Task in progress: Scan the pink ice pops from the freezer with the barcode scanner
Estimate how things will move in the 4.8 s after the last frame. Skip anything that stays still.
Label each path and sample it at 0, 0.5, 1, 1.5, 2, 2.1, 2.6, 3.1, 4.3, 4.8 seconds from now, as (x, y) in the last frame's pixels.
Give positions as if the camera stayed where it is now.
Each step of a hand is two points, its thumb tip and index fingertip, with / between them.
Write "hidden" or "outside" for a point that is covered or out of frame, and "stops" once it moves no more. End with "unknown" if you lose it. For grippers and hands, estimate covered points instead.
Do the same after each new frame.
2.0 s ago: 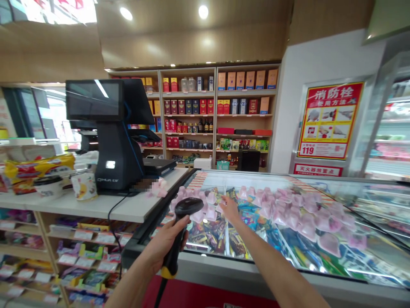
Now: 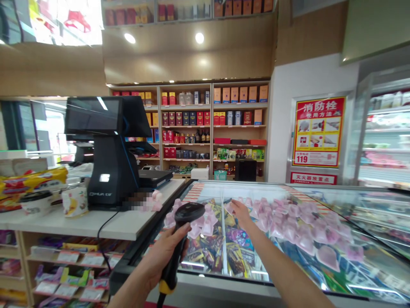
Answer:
black and yellow barcode scanner: (179, 235) (176, 225) (187, 225) (197, 244) (188, 248) (188, 246) (188, 245) (188, 247) (179, 242) (187, 236)
small pink ice pop cup: (229, 207) (212, 207) (214, 204) hidden hidden hidden hidden hidden hidden hidden
small pink ice pop cup: hidden hidden (232, 201) (241, 207) (236, 210) (233, 212) (234, 211) (234, 208) (218, 227) (220, 224)
left hand: (191, 223)/(190, 236) (185, 217)/(185, 228) (196, 216)/(195, 227) (208, 232)/(205, 245) (202, 235)/(199, 247) (200, 231)/(199, 243) (199, 233)/(198, 246) (200, 235)/(198, 247) (191, 228)/(191, 237) (196, 225)/(196, 236)
right hand: (231, 204)/(230, 201) (217, 206)/(216, 203) (237, 203)/(234, 200) (243, 202)/(243, 200) (239, 204)/(239, 201) (237, 205)/(237, 202) (238, 205)/(238, 202) (238, 202)/(239, 200) (219, 225)/(217, 220) (251, 213)/(248, 210)

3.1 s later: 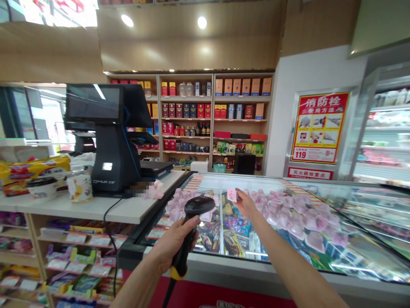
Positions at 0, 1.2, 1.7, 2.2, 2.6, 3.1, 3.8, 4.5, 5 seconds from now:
black and yellow barcode scanner: (189, 227) (180, 223) (188, 219) (193, 226) (195, 228) (185, 219) (195, 221) (189, 243) (176, 246)
small pink ice pop cup: (232, 195) (216, 212) (218, 209) hidden hidden hidden hidden hidden hidden
small pink ice pop cup: hidden hidden hidden hidden (241, 193) (225, 207) hidden hidden hidden
small pink ice pop cup: hidden hidden hidden hidden hidden hidden (255, 211) (244, 201) (235, 202)
left hand: (199, 217)/(197, 228) (192, 211)/(191, 220) (196, 209)/(196, 219) (203, 217)/(202, 227) (204, 217)/(204, 227) (194, 208)/(194, 220) (204, 212)/(203, 223) (202, 229)/(198, 245) (190, 232)/(189, 243)
right hand: (236, 192)/(237, 190) (217, 212)/(215, 207) (247, 202)/(245, 199) unknown

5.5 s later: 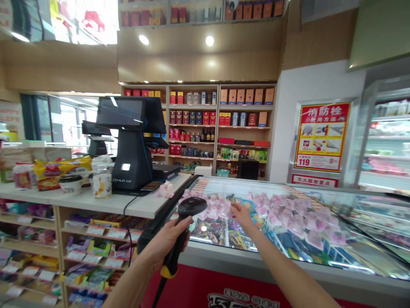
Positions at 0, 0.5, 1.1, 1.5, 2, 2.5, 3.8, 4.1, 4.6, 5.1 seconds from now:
black and yellow barcode scanner: (181, 228) (185, 226) (204, 217) (224, 215) (221, 218) (213, 222) (222, 220) (227, 218) (225, 217) (211, 215)
small pink ice pop cup: hidden hidden hidden hidden hidden hidden (264, 210) (256, 201) (255, 203) (237, 211)
left hand: (193, 215)/(191, 226) (195, 216)/(194, 225) (212, 208)/(211, 217) (231, 205)/(230, 215) (231, 210)/(230, 219) (221, 212)/(221, 219) (232, 212)/(231, 220) (235, 209)/(235, 218) (233, 209)/(231, 218) (220, 208)/(219, 216)
right hand: (231, 207)/(230, 204) (223, 211)/(224, 206) (255, 207)/(252, 204) (256, 195)/(256, 194) (257, 199)/(258, 198) (252, 202)/(252, 201) (268, 217)/(265, 209) (260, 207)/(259, 197) (259, 208)/(257, 198) (242, 213)/(235, 207)

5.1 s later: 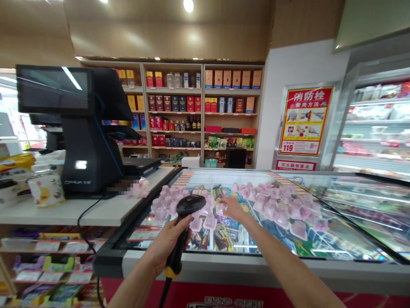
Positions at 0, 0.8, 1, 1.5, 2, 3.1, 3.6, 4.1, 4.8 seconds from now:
black and yellow barcode scanner: (182, 226) (189, 219) (189, 222) (194, 227) (186, 215) (191, 213) (195, 229) (188, 222) (191, 214)
small pink ice pop cup: hidden hidden hidden hidden hidden (231, 191) (239, 189) (227, 202) (222, 204)
left hand: (193, 216)/(193, 225) (198, 210)/(197, 220) (199, 212)/(198, 223) (207, 216)/(203, 227) (197, 204)/(196, 215) (200, 203)/(199, 214) (207, 216)/(205, 227) (200, 212)/(199, 222) (200, 205)/(199, 214)
right hand: (225, 211)/(219, 204) (242, 197)/(241, 192) (242, 199)/(239, 192) (239, 187)/(237, 190) unknown

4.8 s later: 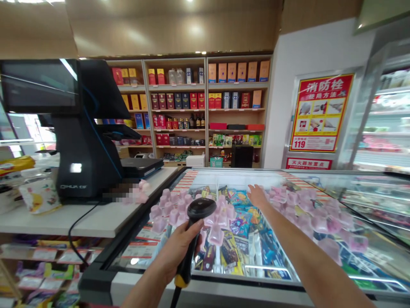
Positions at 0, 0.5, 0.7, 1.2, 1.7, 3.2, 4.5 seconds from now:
black and yellow barcode scanner: (192, 232) (191, 253) (188, 270) (185, 298) (175, 265) (174, 231) (189, 245)
small pink ice pop cup: (250, 192) (251, 191) (252, 194) (250, 194) (243, 206) hidden hidden
left hand: (202, 220)/(202, 232) (206, 238)/(204, 252) (208, 254)/(204, 267) (208, 277)/(202, 294) (193, 252)/(192, 264) (186, 221)/(186, 231) (203, 228)/(204, 237)
right hand: (249, 193)/(249, 186) (256, 189)/(254, 185) (257, 190)/(257, 187) (257, 192)/(257, 188) (248, 205)/(244, 197) (238, 188)/(241, 182) (244, 191)/(245, 189)

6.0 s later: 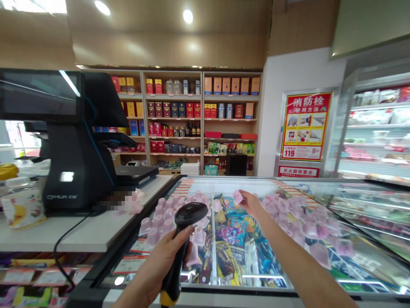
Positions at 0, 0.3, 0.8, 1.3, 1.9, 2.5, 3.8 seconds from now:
black and yellow barcode scanner: (181, 241) (182, 257) (179, 267) (191, 242) (196, 223) (185, 260) (157, 263)
small pink ice pop cup: (238, 197) (240, 198) (238, 200) (219, 211) hidden hidden hidden
small pink ice pop cup: hidden hidden hidden (259, 205) (249, 196) (246, 204) (228, 221)
left hand: (194, 226)/(194, 239) (199, 241)/(197, 255) (198, 251)/(195, 265) (202, 229)/(201, 240) (204, 213)/(204, 222) (200, 249)/(198, 259) (175, 254)/(176, 261)
right hand: (242, 194)/(239, 192) (242, 192)/(242, 191) (240, 195)/(239, 191) (220, 215)/(217, 208) (252, 197)/(251, 194) (244, 193)/(244, 191) (233, 204)/(231, 201)

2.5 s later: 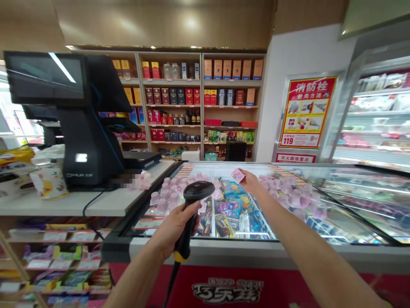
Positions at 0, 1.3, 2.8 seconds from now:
black and yellow barcode scanner: (190, 211) (169, 212) (186, 215)
small pink ice pop cup: (238, 175) (223, 187) hidden
left hand: (201, 203)/(200, 212) (182, 206)/(183, 213) (197, 204)/(196, 214)
right hand: (239, 172)/(238, 170) (229, 181)/(228, 179) (251, 179)/(249, 181)

